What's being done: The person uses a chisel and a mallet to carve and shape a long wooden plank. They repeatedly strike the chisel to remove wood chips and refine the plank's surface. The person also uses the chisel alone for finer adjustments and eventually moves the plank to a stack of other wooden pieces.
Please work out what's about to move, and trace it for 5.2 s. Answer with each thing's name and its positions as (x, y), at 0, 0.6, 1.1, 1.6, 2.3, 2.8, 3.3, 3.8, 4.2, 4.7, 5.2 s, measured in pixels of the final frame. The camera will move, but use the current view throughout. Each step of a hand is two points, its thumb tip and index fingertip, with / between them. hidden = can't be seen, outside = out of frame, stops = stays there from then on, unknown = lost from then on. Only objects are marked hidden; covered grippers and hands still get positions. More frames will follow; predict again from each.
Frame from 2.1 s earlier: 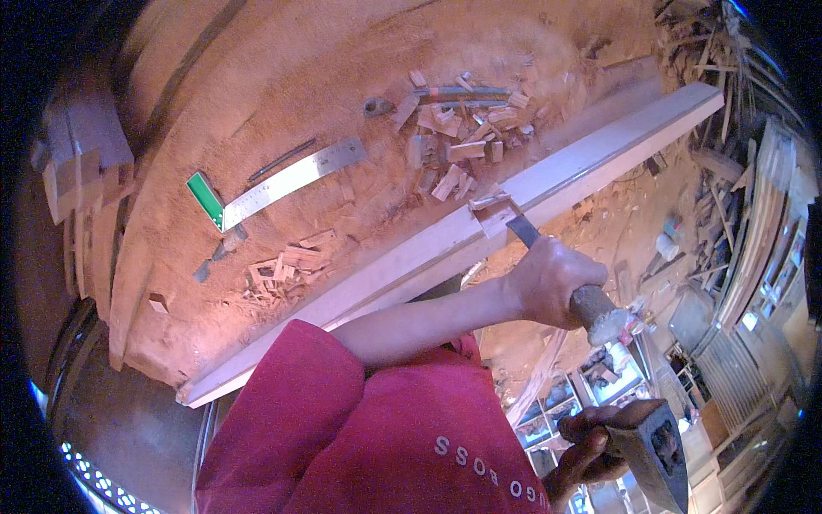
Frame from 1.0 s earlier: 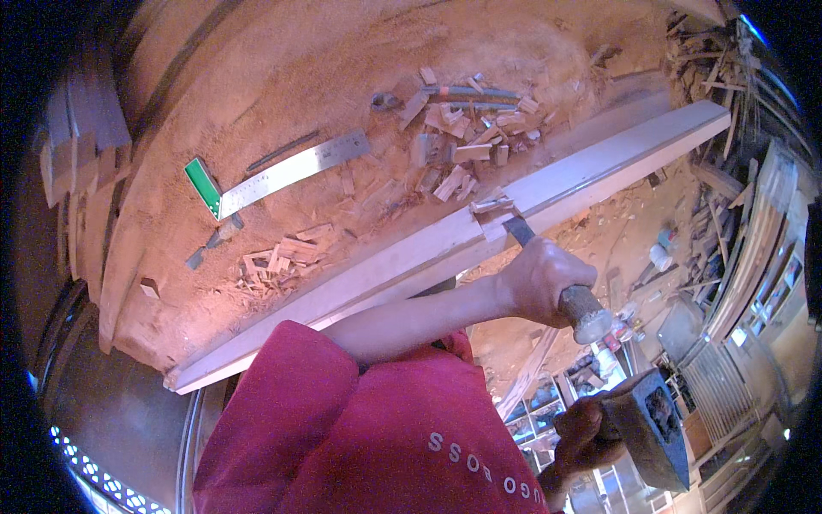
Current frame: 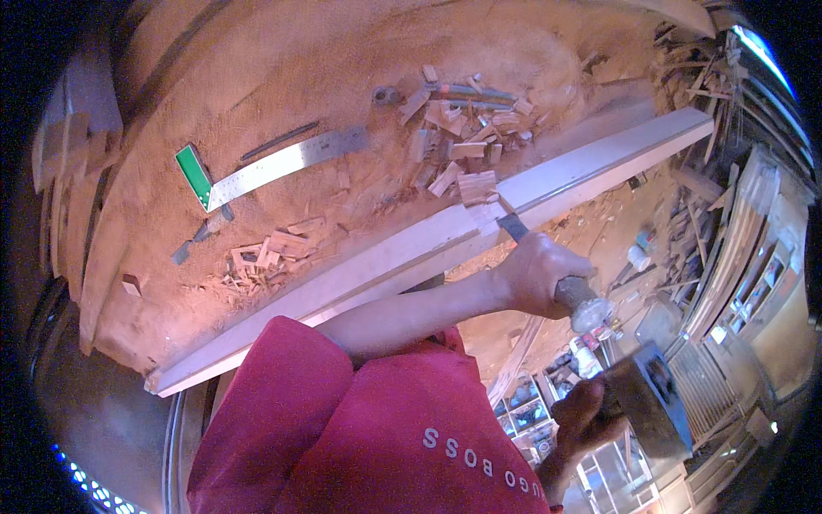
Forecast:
wood-handled chisel: (555, 272) (536, 245) (552, 278) (540, 270) (547, 256) (546, 281) (520, 258) (529, 290) (526, 268) (519, 255) (542, 259)
hatchet used as mallet: (638, 402) (613, 359) (629, 394) (621, 389) (627, 376) (624, 385) (582, 346) (603, 404) (588, 359) (573, 340) (602, 358)
left hand: (570, 296)/(561, 280) (556, 276)/(544, 265) (571, 303)/(557, 289) (556, 294)/(549, 281) (565, 284)/(554, 270) (569, 312)/(557, 296) (545, 298)/(534, 280) (551, 307)/(537, 289) (546, 301)/(536, 286) (543, 289)/(532, 274) (564, 298)/(557, 281)
right hand: (582, 386)/(605, 371) (567, 349)/(577, 340) (578, 386)/(590, 375) (568, 364)/(579, 355) (569, 372)/(579, 361) (567, 380)/(588, 365) (549, 372)/(560, 355) (549, 384)/(566, 357) (546, 372)/(561, 354) (545, 358)/(556, 343) (563, 369)/(577, 351)

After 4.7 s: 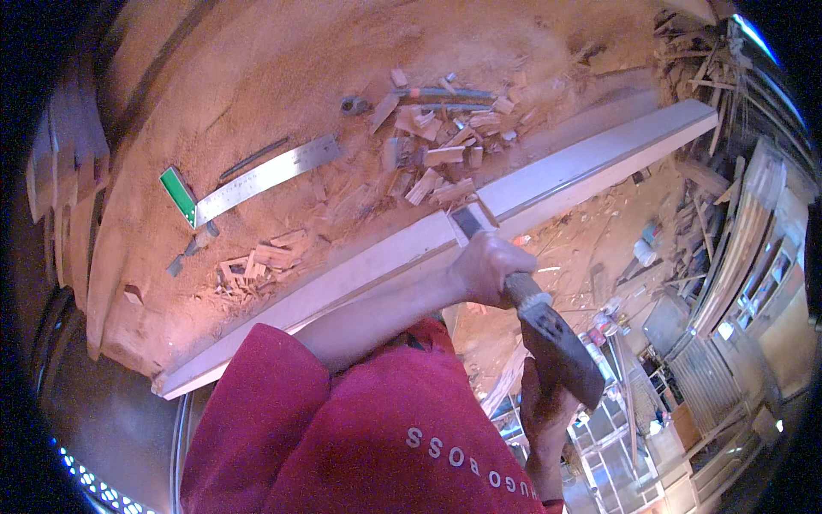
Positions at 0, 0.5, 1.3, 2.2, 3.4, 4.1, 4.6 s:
wood-handled chisel: (501, 263) (524, 268) (527, 271) (537, 284) (529, 277) (521, 272) (520, 285)
hatchet used as mallet: (560, 353) (592, 372) (592, 379) (606, 414) (601, 404) (581, 363) (590, 389)
left hand: (527, 300)/(514, 284) (548, 310)/(540, 293) (555, 309)/(540, 290) (554, 315)/(543, 297) (545, 305)/(536, 292) (542, 301)/(531, 285) (536, 315)/(528, 300)
right hand: (530, 372)/(542, 356) (550, 382)/(566, 364) (546, 397)/(566, 380) (556, 401)/(572, 390) (547, 390)/(563, 374) (549, 374)/(565, 355) (545, 399)/(565, 382)

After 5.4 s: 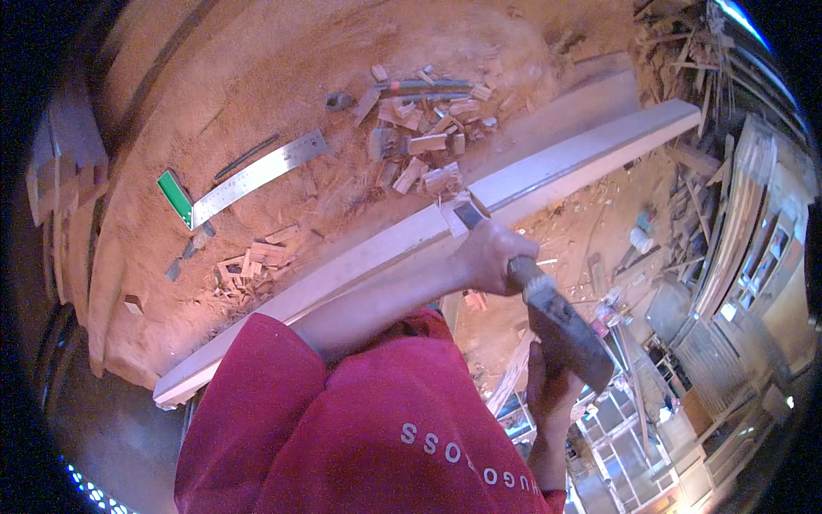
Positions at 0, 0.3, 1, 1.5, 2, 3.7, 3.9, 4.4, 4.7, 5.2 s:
wood-handled chisel: (503, 251) (484, 72) (317, 31) stops
hatchet used as mallet: (566, 337) (602, 310) (470, 44) (488, 49) stops
long notched wooden plank: (432, 233) (432, 233) (432, 233) (417, 216) (427, 219) (388, 222) (381, 226) (376, 227) (375, 255) (381, 233)
left hand: (522, 278)/(516, 263) (488, 109)/(478, 66) (357, 85)/(358, 46) (284, 298)/(267, 329) (301, 291)/(291, 297) (285, 337)/(254, 306) (286, 338)/(257, 317) (268, 348)/(250, 320) (268, 359)/(253, 343) (273, 338)/(257, 318)
right hand: (534, 350)/(553, 330) (565, 323)/(577, 313) (473, 79)/(480, 56) (536, 149)/(536, 128) (559, 200)/(583, 174) (344, 240)/(341, 227) (341, 242)/(337, 227) (354, 252)/(341, 233) (367, 281)/(356, 273) (379, 245)/(372, 238)

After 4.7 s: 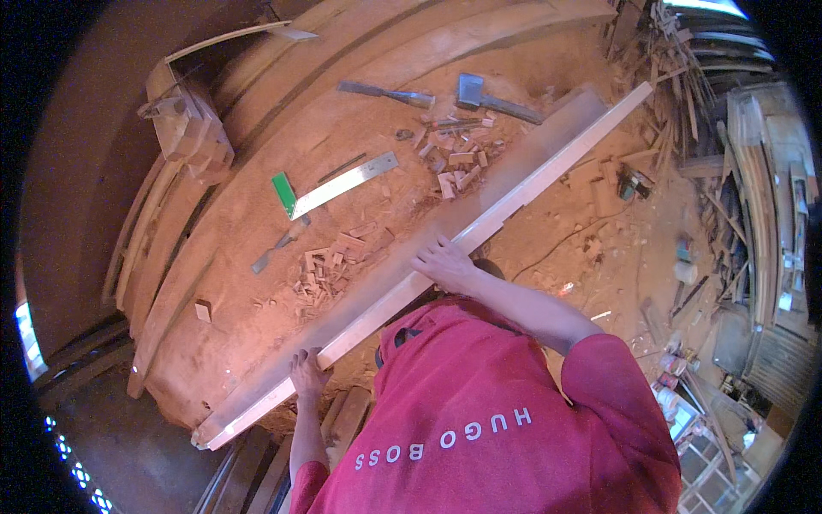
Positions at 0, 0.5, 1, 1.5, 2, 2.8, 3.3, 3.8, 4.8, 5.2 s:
wood-handled chisel: (387, 94) (387, 94) (387, 94) (387, 94) (378, 97) (481, 166) (546, 267) (545, 233) (538, 229) (541, 224)
hatchet used as mallet: (485, 98) (485, 98) (485, 98) (474, 100) (544, 185) (546, 368) (570, 385) (591, 346) (592, 329) (591, 323)
long notched wooden plank: (434, 263) (438, 242) (429, 242) (469, 208) stops
left hand: (330, 370)/(317, 350) (338, 347)/(326, 324) (310, 360)/(293, 330) (364, 182)/(363, 152) (387, 108)/(398, 92) (485, 182)/(490, 172) (532, 288)/(546, 273) (545, 261)/(551, 246) (544, 259)/(546, 240) (548, 256)/(550, 235)
right hand: (428, 270)/(419, 263) (436, 239)/(430, 233) (412, 254)/(411, 235) (494, 110)/(491, 105) (534, 217)/(549, 202) (519, 360)/(526, 361) (539, 367)/(543, 376) (555, 337)/(563, 340) (550, 324)/(560, 328) (546, 318)/(554, 322)

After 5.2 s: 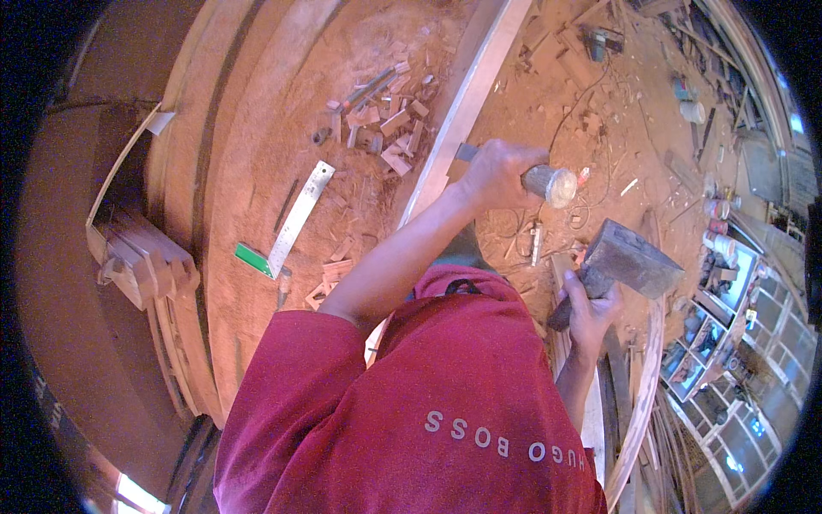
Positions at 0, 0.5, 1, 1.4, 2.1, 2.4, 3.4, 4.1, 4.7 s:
wood-handled chisel: (518, 171) (516, 165) (516, 152) (525, 126) (532, 143) (530, 143) (497, 145) (465, 125) (457, 128)
hatchet used as mallet: (622, 267) (633, 253) (631, 202) (647, 205) (658, 231) (648, 220) (589, 176) (582, 166) (562, 150)
left hand: (544, 197)/(536, 171) (543, 185)/(539, 165) (531, 168)/(534, 144) (529, 138)/(533, 126) (522, 154)/(523, 144) (519, 154)/(519, 145) (503, 155)/(513, 137) (475, 142)/(481, 128) (465, 144)/(472, 131)
right hand: (569, 271)/(579, 272) (586, 263)/(594, 260) (590, 231)/(604, 217) (614, 247)/(642, 201) (625, 269)/(650, 231) (615, 261)/(641, 219) (570, 228)/(586, 202) (567, 225)/(584, 195) (557, 213)/(576, 189)

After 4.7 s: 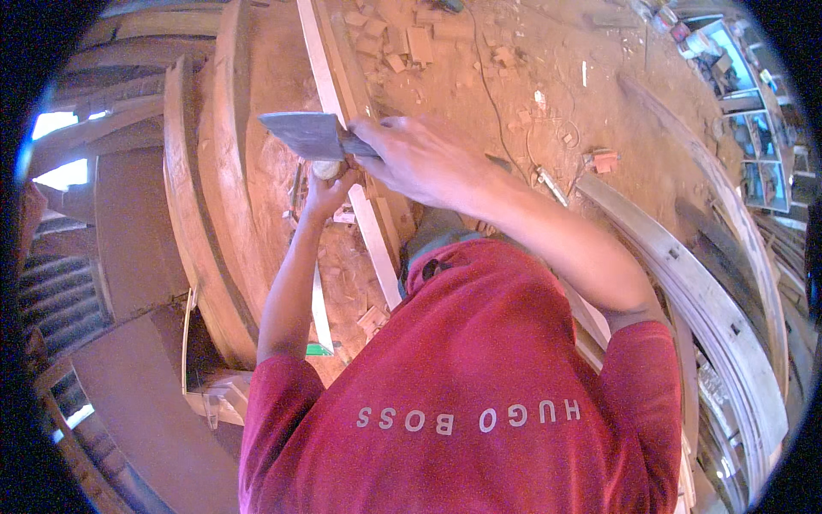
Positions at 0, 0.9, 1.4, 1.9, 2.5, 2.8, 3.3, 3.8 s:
wood-handled chisel: (329, 170) (343, 166) (336, 161) (337, 177) (332, 191) (323, 178) (342, 193) (336, 199)
hatchet used as mallet: (317, 137) (379, 95) (380, 92) (336, 129) (333, 167) (321, 135) (341, 173) (323, 169)
left hand: (354, 171)/(353, 160) (361, 165)/(356, 157) (359, 162)/(356, 157) (362, 168)/(359, 152) (353, 180)/(350, 167) (353, 170)/(347, 155) (365, 189)/(354, 171) (363, 190)/(354, 175)
right hand: (363, 165)/(366, 138) (397, 145)/(407, 124) (401, 152)/(407, 123) (378, 175)/(383, 141) (372, 186)/(375, 162) (362, 176)/(356, 136) (376, 192)/(375, 166) (370, 193)/(366, 167)

